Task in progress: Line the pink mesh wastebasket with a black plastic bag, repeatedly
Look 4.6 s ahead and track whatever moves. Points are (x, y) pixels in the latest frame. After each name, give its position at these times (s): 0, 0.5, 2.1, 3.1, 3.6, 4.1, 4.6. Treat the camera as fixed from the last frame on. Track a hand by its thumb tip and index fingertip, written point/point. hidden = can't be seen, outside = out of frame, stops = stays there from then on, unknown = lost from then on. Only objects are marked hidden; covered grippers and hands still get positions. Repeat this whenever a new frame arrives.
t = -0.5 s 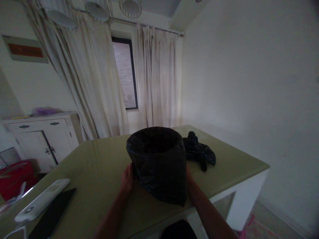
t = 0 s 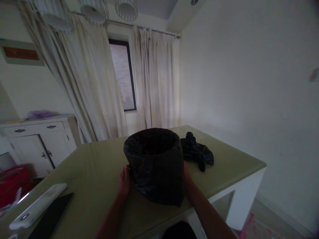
empty black plastic bag: (155, 167) (155, 166) (152, 143) (106, 132) (94, 163) (102, 169) (90, 170)
black plastic bag with trash: (197, 151) (197, 151) (197, 151) (196, 152) (198, 134) (171, 115) (156, 150)
left hand: (128, 165)/(134, 168) (120, 164)/(126, 163) (140, 121)/(137, 119) (81, 126)/(81, 126) (77, 154)/(76, 152) (95, 143)/(86, 140) (145, 144)/(146, 148)
right hand: (173, 159)/(172, 158) (183, 154)/(177, 158) (149, 93)/(147, 91) (187, 145)/(190, 136) (196, 124)/(196, 122) (170, 96)/(169, 90) (148, 144)/(148, 143)

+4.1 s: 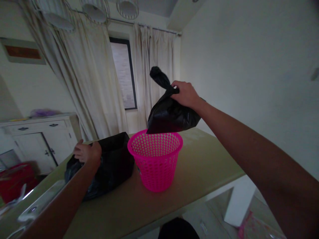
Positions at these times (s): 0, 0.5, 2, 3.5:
empty black plastic bag: (104, 166) (91, 170) stops
black plastic bag with trash: (172, 113) (156, 147) (154, 143) (140, 146)
left hand: (97, 141)/(88, 138) (146, 142)/(147, 146) (128, 133)/(134, 133) (97, 153)/(95, 145)
right hand: (171, 94)/(170, 89) (149, 141)/(149, 141) (163, 134)/(164, 136) (189, 138)/(193, 147)

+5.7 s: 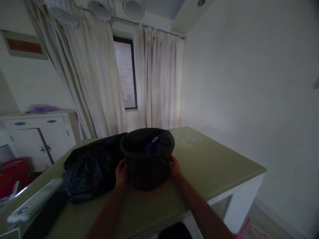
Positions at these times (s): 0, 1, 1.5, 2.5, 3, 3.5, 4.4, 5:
left hand: (130, 160)/(128, 159) (133, 167)/(133, 164) stops
right hand: (166, 159)/(163, 155) (165, 163)/(161, 162) (164, 163)/(161, 164) stops

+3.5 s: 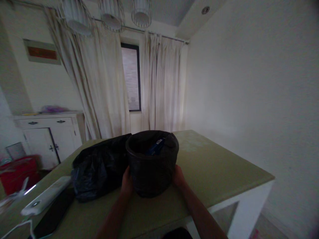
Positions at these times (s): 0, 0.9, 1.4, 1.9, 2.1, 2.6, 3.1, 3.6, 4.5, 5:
black plastic bag with trash: (152, 164) (152, 164) (152, 164) (151, 164) (151, 164) (152, 164) (152, 164) (153, 163) (153, 146) (155, 143)
left hand: (137, 170)/(136, 165) (137, 170)/(136, 166) (137, 170)/(136, 166) (137, 170)/(136, 166) (137, 169)/(136, 166) (137, 170)/(136, 166) (137, 170)/(136, 166) (131, 164)/(133, 167) (132, 152)/(128, 140) (136, 143)/(138, 146)
right hand: (168, 168)/(165, 168) (168, 168)/(165, 168) (168, 168)/(165, 168) (168, 168)/(165, 168) (168, 168)/(165, 168) (169, 168)/(165, 168) (168, 168)/(164, 168) (175, 161)/(170, 158) (178, 138)/(174, 133) (173, 131)/(172, 139)

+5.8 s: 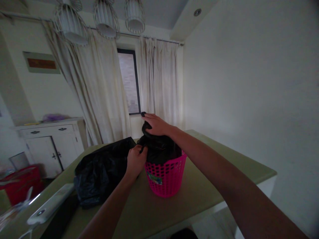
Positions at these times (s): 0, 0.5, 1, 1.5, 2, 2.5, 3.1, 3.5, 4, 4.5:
black plastic bag with trash: (160, 147) (160, 137) (162, 147) (160, 146) (165, 144) (164, 141) (160, 145) stops
left hand: (147, 146)/(147, 153) (132, 147)/(131, 145) (150, 131)/(148, 120) (137, 129)/(143, 130) (165, 135)/(160, 130) (162, 133)/(157, 128) (133, 119)/(149, 121) (155, 126)/(153, 129) (145, 120)/(149, 123) (153, 132)/(153, 126)
right hand: (146, 129)/(140, 118) (175, 117)/(173, 109) (147, 149)/(144, 140) (151, 144)/(153, 135) (159, 126)/(159, 125) (160, 130)/(158, 127) (157, 119)/(154, 125) (150, 126)/(149, 127) (145, 130)/(147, 135) (152, 131)/(153, 130)

